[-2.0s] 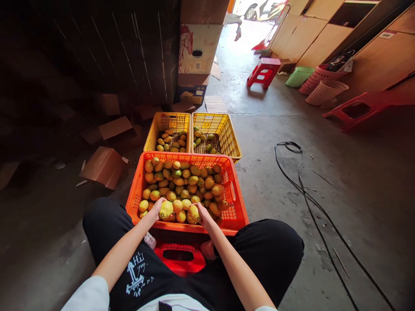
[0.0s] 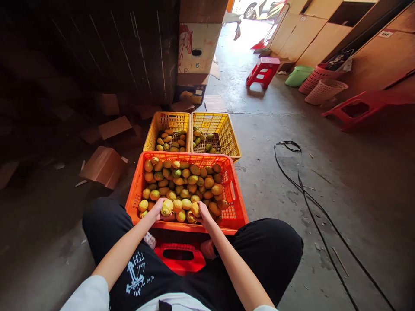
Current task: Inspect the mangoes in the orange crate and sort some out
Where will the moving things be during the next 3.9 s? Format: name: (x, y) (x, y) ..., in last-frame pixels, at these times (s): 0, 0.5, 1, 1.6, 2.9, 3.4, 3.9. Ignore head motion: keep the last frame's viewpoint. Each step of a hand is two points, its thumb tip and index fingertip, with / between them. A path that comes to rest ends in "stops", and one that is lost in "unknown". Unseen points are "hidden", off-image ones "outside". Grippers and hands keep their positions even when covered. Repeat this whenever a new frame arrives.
right hand: (196, 201)/(196, 203) (188, 202)/(192, 203) unknown

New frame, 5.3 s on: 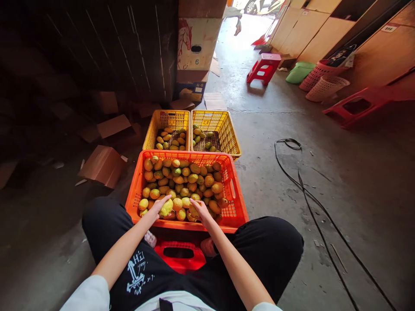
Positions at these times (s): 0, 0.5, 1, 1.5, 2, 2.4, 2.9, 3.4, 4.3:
left hand: (172, 195)/(170, 201) (170, 197)/(167, 199) (165, 195)/(169, 196) (173, 199)/(169, 199) (163, 196)/(168, 198) (167, 196)/(171, 196) stops

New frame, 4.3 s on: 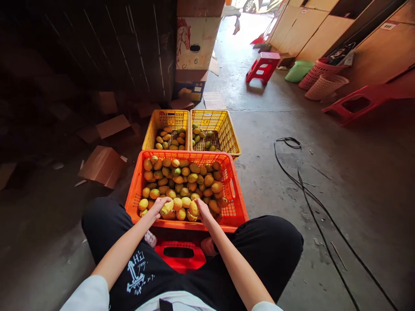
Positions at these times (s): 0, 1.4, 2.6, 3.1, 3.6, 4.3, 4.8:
large yellow mango: hidden (166, 206) (168, 205) (166, 206) (169, 130) stops
orange-yellow mango: (194, 208) (197, 209) (216, 149) hidden hidden hidden hidden
right hand: (194, 199)/(193, 201) (190, 200)/(195, 201) (227, 149)/(222, 147) (190, 212)/(189, 217) (189, 211)/(188, 216) (190, 214)/(189, 217) (191, 215)/(188, 217)

